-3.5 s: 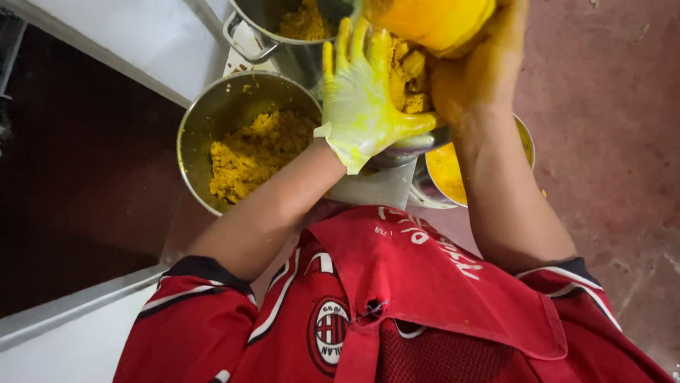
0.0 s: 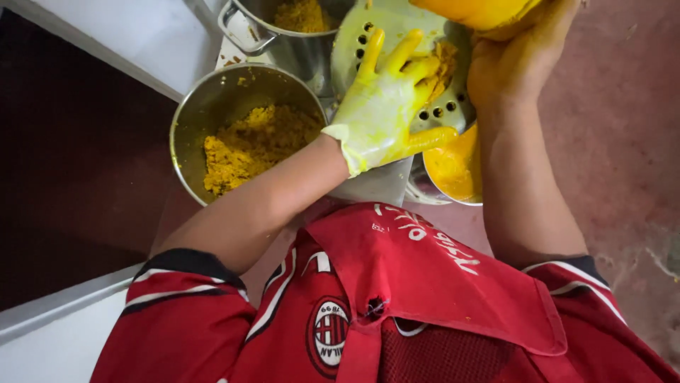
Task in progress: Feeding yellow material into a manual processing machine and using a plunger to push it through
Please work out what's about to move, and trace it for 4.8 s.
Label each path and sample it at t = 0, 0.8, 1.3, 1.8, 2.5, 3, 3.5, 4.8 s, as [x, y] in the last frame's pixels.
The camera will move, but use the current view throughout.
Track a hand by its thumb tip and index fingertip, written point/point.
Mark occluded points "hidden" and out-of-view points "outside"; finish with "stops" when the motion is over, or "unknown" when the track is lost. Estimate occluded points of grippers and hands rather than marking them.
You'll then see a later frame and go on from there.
yellow-orange plunger: [478, 12] [504, 21] hidden hidden [420, 66] [417, 70] [434, 60] hidden
left hand: [450, 135]/[445, 75] [421, 75]/[413, 73] [362, 20]/[355, 3] [380, 31]/[384, 30] [391, 11]/[391, 12] [390, 7]/[381, 20] [387, 21]/[403, 11] [436, 106]/[426, 39]

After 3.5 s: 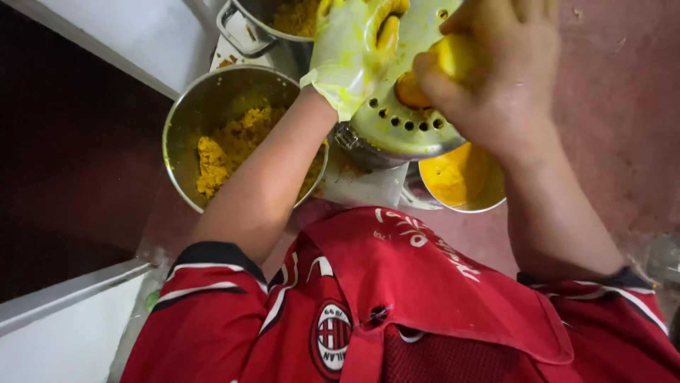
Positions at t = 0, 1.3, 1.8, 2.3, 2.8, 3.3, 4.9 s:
yellow-orange plunger: [439, 67] hidden [449, 15] [457, 25] [448, 21] [450, 29] [445, 23]
handful of yellow pulp: hidden hidden hidden hidden hidden [280, 142] [286, 118]
left hand: [391, 25]/[407, 15] [438, 112]/[429, 45] [386, 69]/[359, 75] [281, 150]/[264, 105] [284, 162]/[303, 133] [294, 122]/[267, 109] [272, 87]/[293, 90]

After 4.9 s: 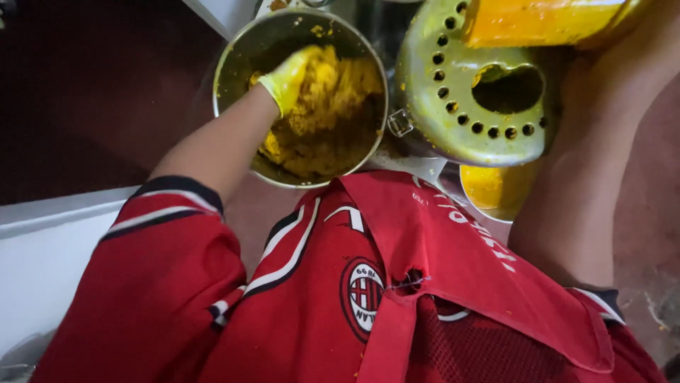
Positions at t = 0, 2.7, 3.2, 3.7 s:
yellow-orange plunger: [549, 21] [609, 17] [613, 22] [617, 27]
handful of yellow pulp: [329, 85] [541, 73] [541, 84] [525, 82]
left hand: [322, 48]/[343, 56] [552, 116]/[568, 46] [554, 56]/[574, 39] [530, 107]/[544, 49]
right hand: outside [657, 1]/[656, 24] unknown

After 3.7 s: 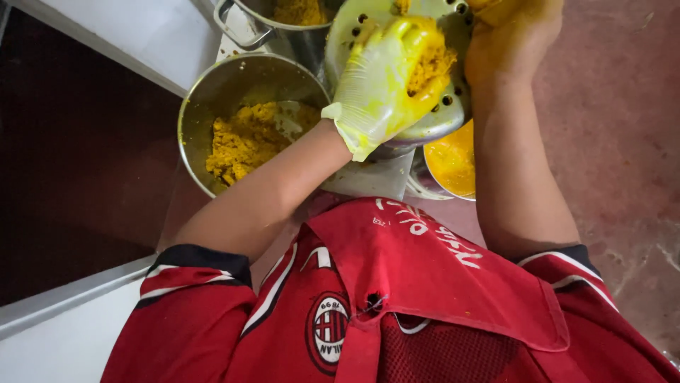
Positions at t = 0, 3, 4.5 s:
left hand: [441, 85]/[434, 36] [436, 72]/[446, 33] [370, 15]/[375, 5]

